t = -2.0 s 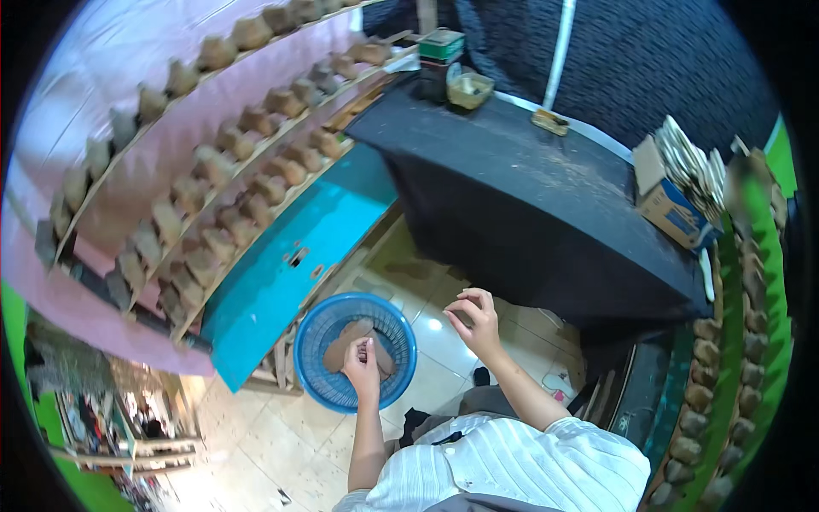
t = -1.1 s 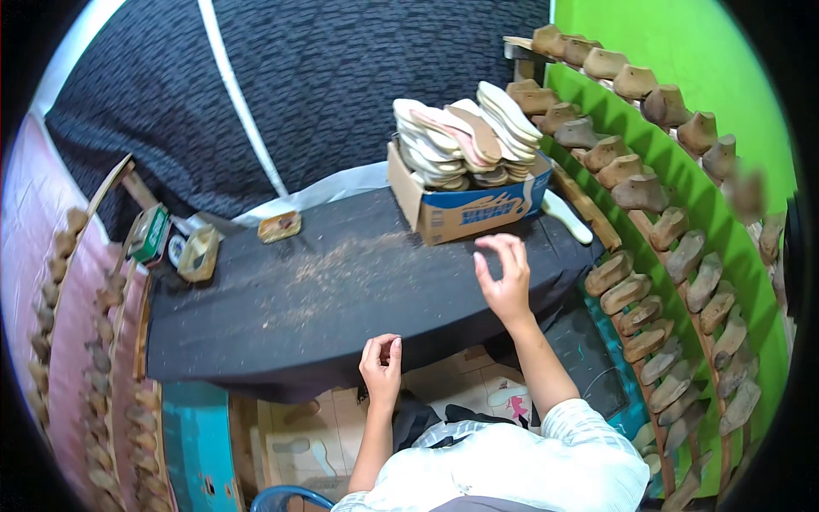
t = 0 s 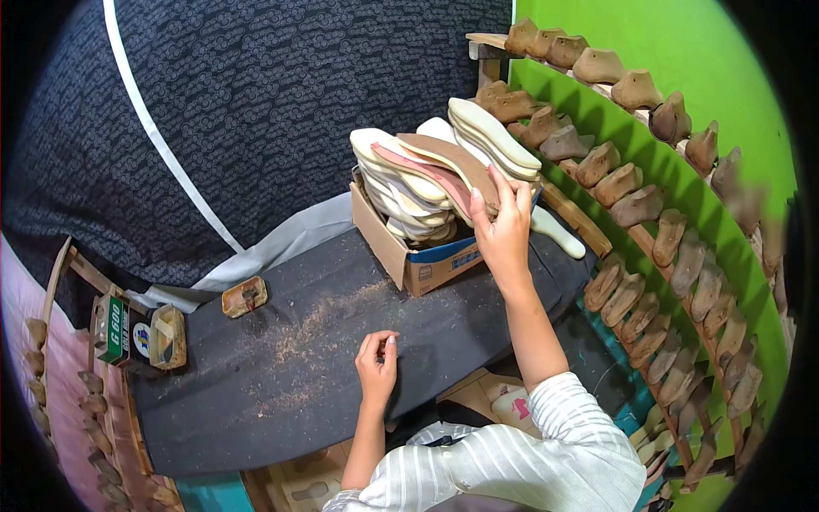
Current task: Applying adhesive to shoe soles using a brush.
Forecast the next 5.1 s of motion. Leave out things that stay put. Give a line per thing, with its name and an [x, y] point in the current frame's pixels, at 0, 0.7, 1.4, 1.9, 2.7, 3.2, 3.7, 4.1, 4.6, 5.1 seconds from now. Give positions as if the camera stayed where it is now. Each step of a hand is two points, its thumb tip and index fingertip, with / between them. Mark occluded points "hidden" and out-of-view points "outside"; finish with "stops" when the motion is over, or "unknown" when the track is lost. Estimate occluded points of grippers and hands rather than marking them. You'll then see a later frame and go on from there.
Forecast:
brown shoe sole: [461, 161] [259, 369] [200, 362] [209, 346] [214, 352] [221, 350] [229, 349] stops
glue brush with red handle: [251, 298] [251, 298] [251, 298] [251, 298] [251, 298] [239, 293] [205, 343] [202, 343] [204, 363] [212, 375]
left hand: [391, 338]/[394, 336] [253, 391]/[282, 349] unknown
right hand: [474, 194]/[493, 169] [337, 405]/[325, 368] [263, 400]/[247, 373] [256, 381]/[239, 358] [271, 323]/[263, 294] [254, 301]/[243, 293] [229, 357]/[209, 348] [228, 365]/[209, 355] [231, 377]/[211, 369] [234, 386]/[215, 380]

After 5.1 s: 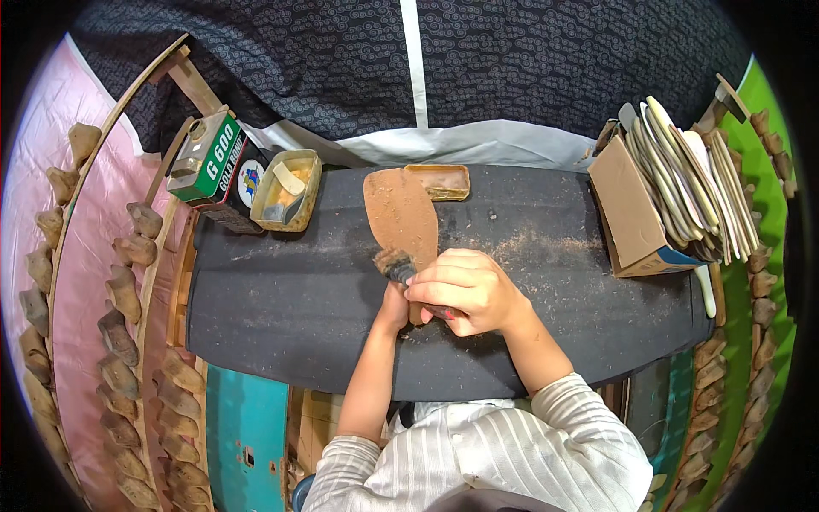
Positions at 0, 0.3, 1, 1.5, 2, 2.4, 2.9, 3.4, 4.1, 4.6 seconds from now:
brown shoe sole: [407, 238] [403, 236] [398, 240] [395, 240] [389, 241] [392, 240] [396, 238] [388, 239] [400, 242] [400, 241]
glue brush with red handle: [412, 280] [404, 277] [413, 267] [420, 289] [460, 187] [458, 189] [435, 199] [430, 256] [421, 226] [421, 209]
left hand: [395, 263]/[426, 269] [394, 263]/[422, 263] [375, 261]/[422, 256] [373, 257]/[420, 250] [371, 254]/[416, 253] [374, 255]/[419, 255] [377, 256]/[423, 256] [369, 257]/[416, 250] [382, 261]/[426, 260] [382, 260]/[422, 255]
right hand: [433, 304]/[416, 290] [430, 305]/[410, 289] [436, 293]/[420, 282] [443, 309]/[424, 297] [469, 199]/[462, 184] [467, 203]/[459, 188] [455, 221]/[446, 203] [435, 279]/[429, 260] [435, 263]/[422, 246] [435, 255]/[419, 230]

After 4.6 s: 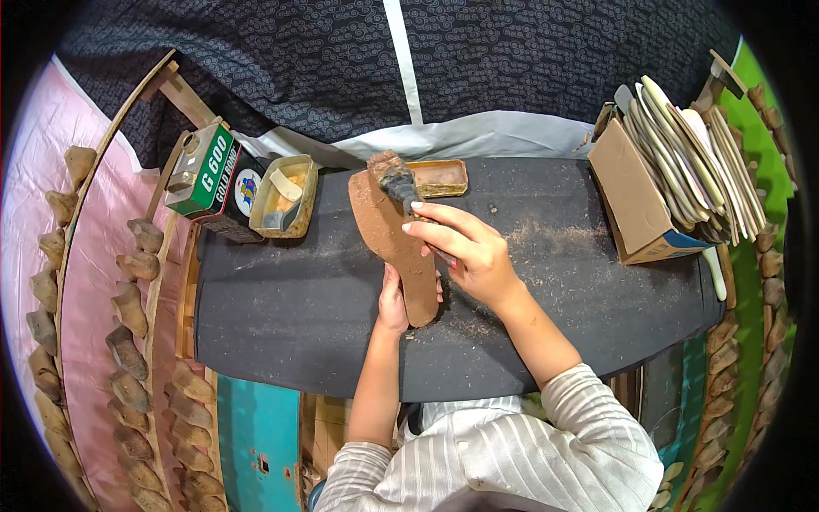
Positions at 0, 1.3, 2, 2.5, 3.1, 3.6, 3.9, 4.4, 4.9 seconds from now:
brown shoe sole: [398, 241] [390, 242] [384, 241] [389, 240] [388, 241] [382, 241] [370, 241] [348, 243] [367, 242]
glue brush with red handle: [413, 207] [410, 216] [431, 244] [454, 177] [455, 171] [417, 217] [416, 239] [402, 276] [392, 238]
left hand: [381, 261]/[422, 253] [372, 264]/[421, 256] [365, 263]/[417, 254] [370, 261]/[419, 258] [370, 260]/[417, 255] [364, 261]/[415, 254] [353, 262]/[402, 252] [333, 267]/[366, 245] [350, 264]/[388, 249]
right hand: [431, 253]/[412, 229] [428, 263]/[417, 245] [447, 265]/[434, 250] [467, 192]/[456, 176] [469, 189]/[455, 174] [438, 243]/[421, 229] [434, 260]/[418, 245] [429, 286]/[409, 281] [419, 273]/[400, 256]

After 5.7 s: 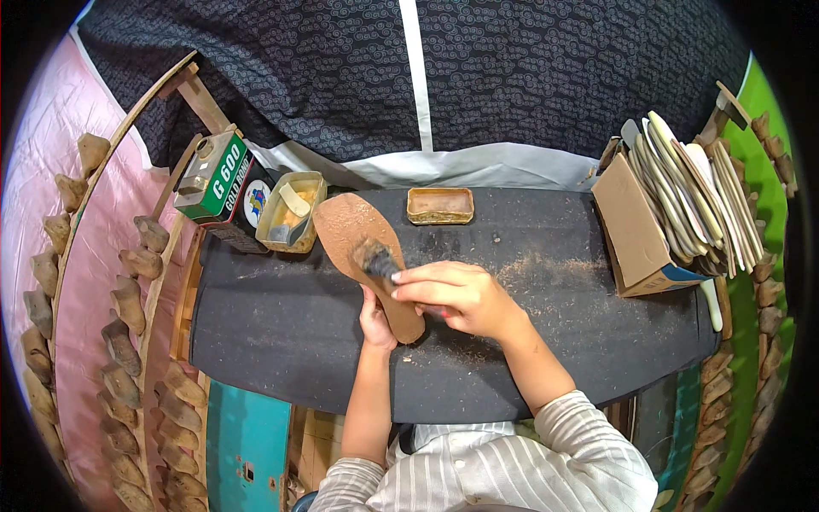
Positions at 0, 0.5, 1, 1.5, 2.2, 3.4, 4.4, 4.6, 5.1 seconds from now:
brown shoe sole: [374, 264] [369, 262] [364, 263] [375, 263] [360, 256] [324, 266] [333, 264] [337, 262] [339, 260]
glue brush with red handle: [394, 276] [390, 288] [427, 277] [460, 210] [405, 261] [398, 336] [407, 322] [395, 309] [433, 254]
left hand: [357, 286]/[396, 274] [357, 286]/[390, 276] [350, 281]/[386, 270] [362, 282]/[392, 268] [356, 282]/[376, 261] [323, 287]/[344, 264] [331, 286]/[351, 265] stops
right hand: [423, 306]/[403, 294] [425, 314]/[402, 303] [471, 280]/[440, 274] [474, 222]/[461, 208] [437, 281]/[411, 266] [428, 343]/[398, 343] [443, 325]/[411, 328] [431, 319]/[401, 319] [472, 259]/[445, 253]

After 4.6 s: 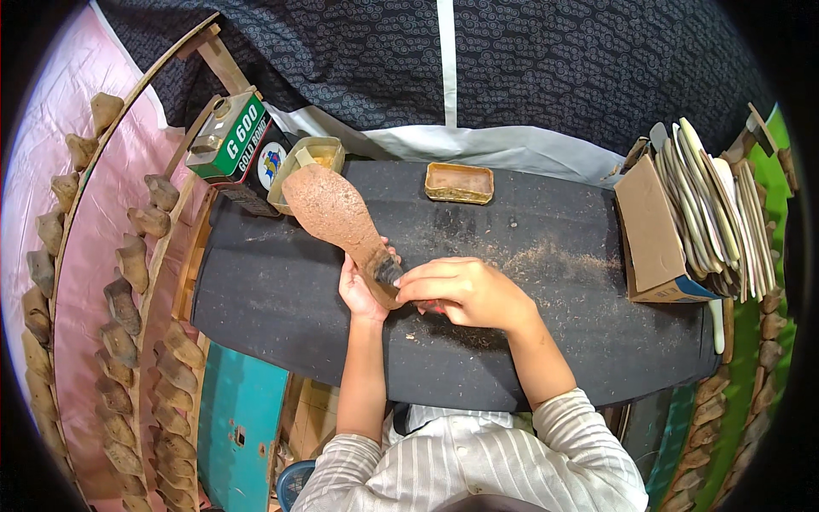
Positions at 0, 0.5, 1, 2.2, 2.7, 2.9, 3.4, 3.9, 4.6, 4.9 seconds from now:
brown shoe sole: [348, 230] [350, 228] [368, 223] [331, 231] [335, 228] [349, 223] [375, 224] [377, 223] [390, 223] [417, 228]
glue brush with red handle: [403, 284] [448, 231] [482, 191] [418, 297] [417, 305] [435, 280] [426, 254] [426, 269] [441, 246] [445, 219]
left hand: [346, 252]/[370, 235] [343, 252]/[366, 233] [360, 249]/[372, 227] [325, 255]/[336, 231] [332, 254]/[337, 230] [341, 251]/[351, 229] [367, 251]/[380, 229] [367, 250]/[379, 229] [379, 254]/[396, 233] [403, 262]/[422, 242]
right hand: [439, 298]/[408, 295] [487, 241]/[461, 231] [493, 203]/[485, 187] [453, 301]/[420, 304] [442, 310]/[423, 310] [471, 295]/[444, 292] [456, 280]/[429, 269] [456, 286]/[431, 276] [478, 271]/[451, 264] [467, 262]/[454, 245]

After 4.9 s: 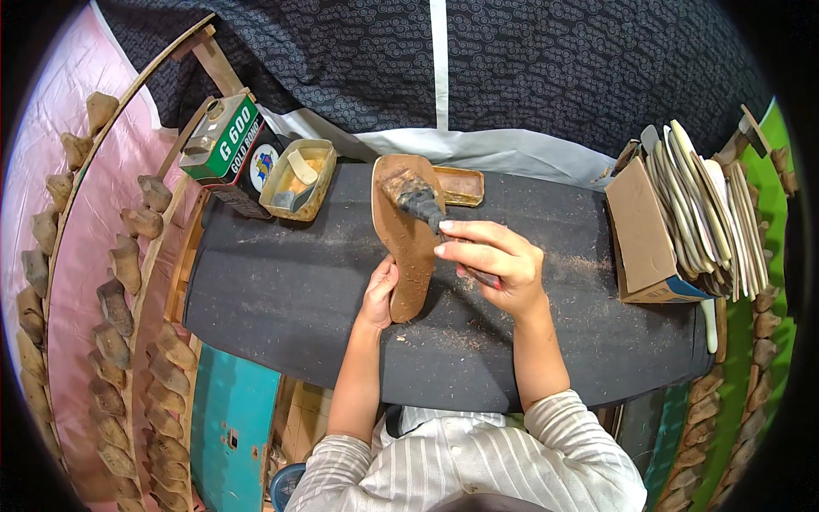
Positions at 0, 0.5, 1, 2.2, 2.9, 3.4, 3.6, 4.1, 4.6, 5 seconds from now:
brown shoe sole: [408, 230] [397, 227] [390, 227] [387, 227] [377, 255] [355, 395] [350, 449] outside outside outside
glue brush with red handle: [435, 220] [437, 247] [475, 191] stops
left hand: [394, 264]/[413, 244] [383, 259]/[401, 241] [379, 257]/[394, 241] [375, 256]/[393, 238] [375, 299]/[373, 274] [376, 427]/[351, 399] [378, 471]/[354, 447] outside/[381, 511] outside outside
right hand: [458, 263]/[445, 246] [466, 269]/[446, 261] [483, 205]/[477, 189] [508, 188]/[519, 173] [399, 272]/[396, 247] [379, 412]/[370, 381] [373, 464]/[362, 435] outside/[372, 508] outside outside

